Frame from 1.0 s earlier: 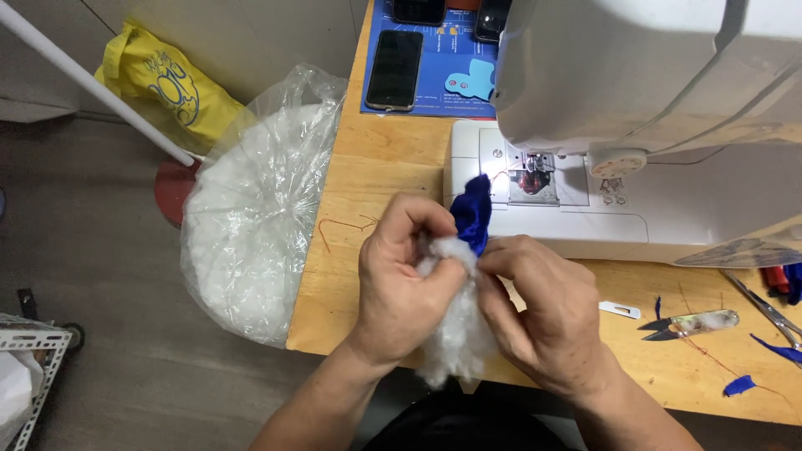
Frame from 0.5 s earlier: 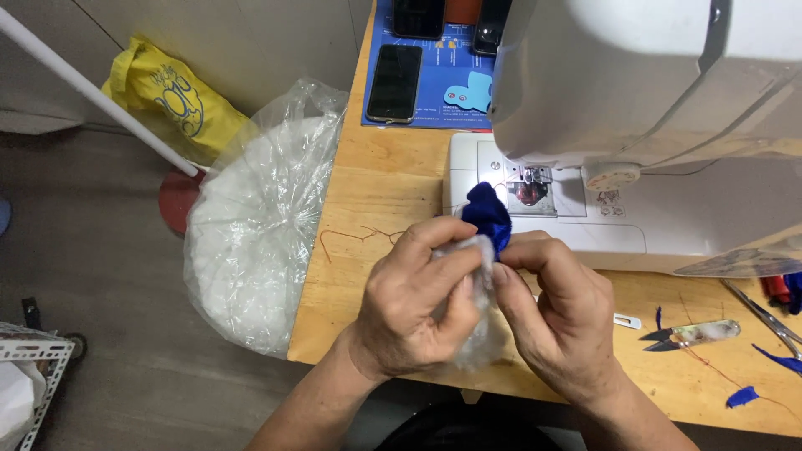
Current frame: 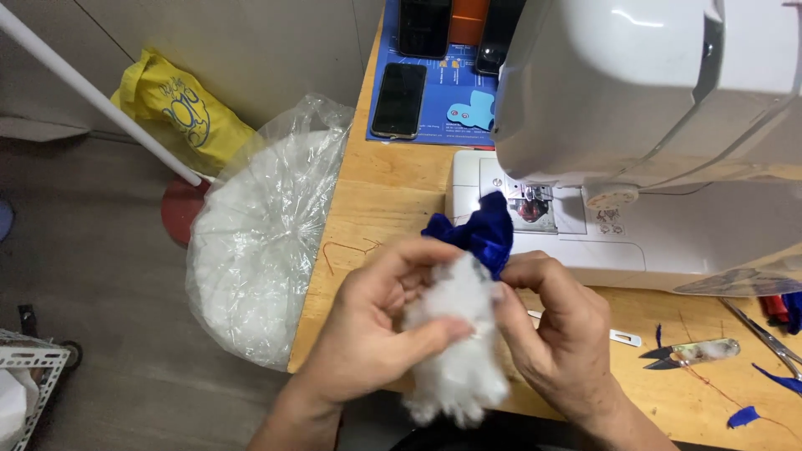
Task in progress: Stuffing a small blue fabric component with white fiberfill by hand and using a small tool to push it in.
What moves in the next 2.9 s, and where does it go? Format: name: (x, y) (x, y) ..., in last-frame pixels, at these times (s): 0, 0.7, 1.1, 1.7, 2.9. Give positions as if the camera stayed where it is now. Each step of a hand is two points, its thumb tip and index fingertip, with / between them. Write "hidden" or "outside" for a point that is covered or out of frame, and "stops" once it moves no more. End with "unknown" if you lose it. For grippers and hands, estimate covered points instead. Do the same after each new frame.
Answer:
small blue fabric piece: (479, 233) (475, 248) (494, 243) (485, 253) (477, 249)
clump of white fiberfill: (456, 341) (455, 366) (469, 345) (463, 365) (471, 365)
left hand: (471, 332)/(457, 257) (448, 285)/(442, 278) (459, 283)/(466, 284) (477, 311)/(442, 281) (474, 296)/(468, 288)
right hand: (499, 285)/(503, 288) (484, 324)/(483, 319) (500, 297)/(506, 299) (489, 321)/(492, 318) (495, 307)/(500, 306)

